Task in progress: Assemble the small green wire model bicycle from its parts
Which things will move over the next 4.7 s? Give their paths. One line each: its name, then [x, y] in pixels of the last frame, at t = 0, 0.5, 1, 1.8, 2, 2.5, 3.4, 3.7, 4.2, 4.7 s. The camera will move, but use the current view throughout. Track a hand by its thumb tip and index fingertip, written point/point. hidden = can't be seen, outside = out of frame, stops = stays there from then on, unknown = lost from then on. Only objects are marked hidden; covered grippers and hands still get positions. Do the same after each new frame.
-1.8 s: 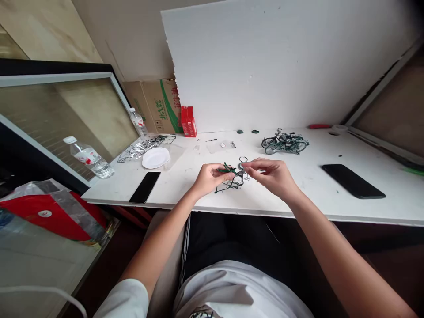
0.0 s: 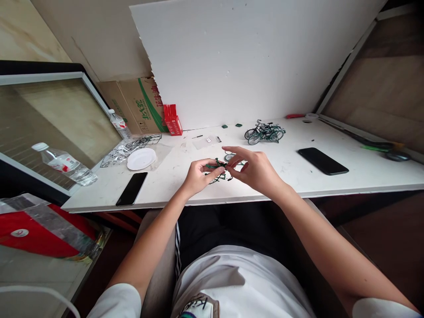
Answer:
right hand: [230, 168]/[222, 149] [229, 171]/[221, 146] [227, 167]/[227, 138] [225, 165]/[224, 144] [225, 164]/[224, 144] [226, 165]/[224, 145] [226, 170]/[227, 145] stops

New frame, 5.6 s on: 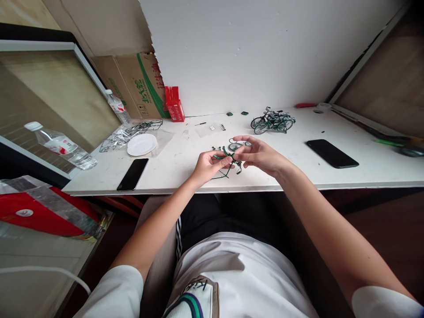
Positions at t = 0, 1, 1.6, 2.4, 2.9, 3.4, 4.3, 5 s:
green wire bicycle frame: [225, 163] [220, 164] [224, 164] [231, 169] [231, 170] [230, 169] stops
small black screwdriver: hidden [260, 164] [260, 140] [251, 147] [250, 148] [254, 140] stops
left hand: [234, 159]/[230, 158] [226, 153]/[223, 155] [230, 152]/[228, 155] [237, 158]/[236, 163] stops
right hand: [236, 157]/[234, 140] [256, 166]/[257, 166] [258, 136]/[253, 139] [261, 134]/[256, 142] [259, 136]/[254, 143] [255, 139]/[248, 137] [256, 130]/[254, 125] [256, 132]/[256, 129]

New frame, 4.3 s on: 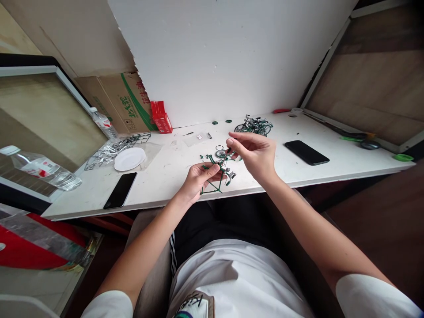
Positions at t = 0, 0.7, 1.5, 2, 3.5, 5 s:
green wire bicycle frame: [215, 176] [213, 174] [213, 172] [212, 173] [211, 171] [208, 167]
right hand: [230, 139]/[229, 134] [229, 141]/[231, 138] [232, 139]/[230, 138] [230, 142]/[235, 143] [229, 142]/[227, 138] [228, 144]/[232, 142]

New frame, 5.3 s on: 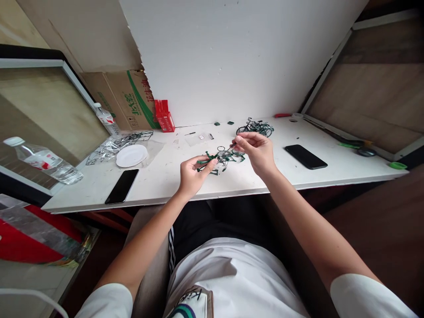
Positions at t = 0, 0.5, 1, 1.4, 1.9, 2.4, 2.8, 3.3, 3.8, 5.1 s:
green wire bicycle frame: [207, 163] [195, 154] [207, 158] [211, 161] [205, 158] [192, 153] [185, 151] [193, 151] [199, 158] [214, 169]
small black screwdriver: [233, 146] [239, 171] hidden hidden hidden [234, 168] stops
tiny dark bicycle saddle: hidden hidden hidden hidden hidden hidden hidden [233, 158] [228, 148] [226, 159]
left hand: [219, 161]/[214, 158] [205, 154]/[201, 149] [211, 164]/[217, 161] [220, 173]/[220, 153] [215, 160]/[214, 156] [201, 154]/[199, 153] [196, 151]/[192, 148] [203, 153]/[201, 152] [208, 157]/[202, 154] [219, 159]/[218, 165]
right hand: [237, 138]/[238, 136] [229, 168]/[230, 165] [219, 153]/[215, 165] [219, 155]/[219, 163] [218, 153]/[219, 161] [230, 152]/[226, 153] [233, 158]/[225, 158] [228, 159]/[229, 159] [228, 148]/[226, 149] [227, 157]/[225, 157]

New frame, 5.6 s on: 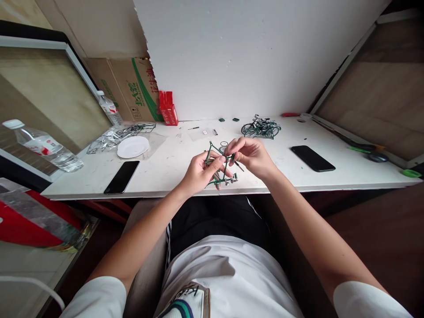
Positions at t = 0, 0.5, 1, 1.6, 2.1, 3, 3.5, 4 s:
green wire bicycle frame: [219, 166] [214, 165] [214, 169] [209, 157] [201, 150] [192, 149] stops
spoked model bicycle wheel: [226, 150] [226, 150] [226, 150] [226, 150] [225, 150] [221, 151] [215, 158] [216, 160]
tiny dark bicycle saddle: [233, 156] [231, 156] [230, 162] [196, 148] [198, 139] [184, 141] stops
left hand: [226, 157]/[224, 163] [226, 159]/[226, 162] [228, 163]/[228, 167] [214, 158]/[216, 160] [204, 151]/[205, 150] [195, 150]/[195, 147] stops
right hand: [234, 156]/[233, 155] [231, 158]/[229, 152] [230, 161]/[233, 160] [235, 150]/[235, 144] [222, 153]/[227, 150] [223, 150]/[229, 143] [217, 158]/[218, 153] [218, 158]/[219, 155]

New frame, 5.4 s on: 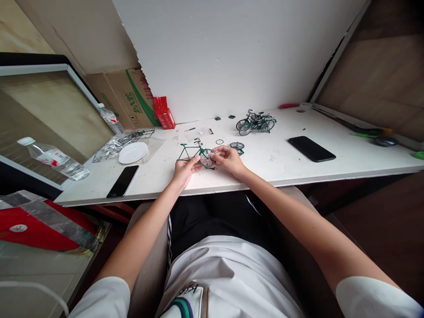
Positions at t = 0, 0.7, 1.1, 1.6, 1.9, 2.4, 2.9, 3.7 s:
green wire bicycle frame: [191, 153] [186, 154] [173, 151] [176, 152] stops
spoked model bicycle wheel: [207, 158] [204, 156] [190, 151] [193, 153] stops
tiny dark bicycle saddle: [184, 144] [178, 146] [164, 145] [167, 145] [167, 145] [169, 144] stops
left hand: [200, 157]/[200, 159] [197, 156]/[195, 157] [184, 152]/[183, 154] [186, 153]/[186, 154] stops
right hand: [210, 154]/[213, 152] [220, 143]/[217, 150] [219, 152]/[219, 155] [229, 155]/[220, 149] [230, 153]/[223, 149] [225, 157]/[222, 159] [224, 157]/[225, 162] [221, 154]/[220, 155]

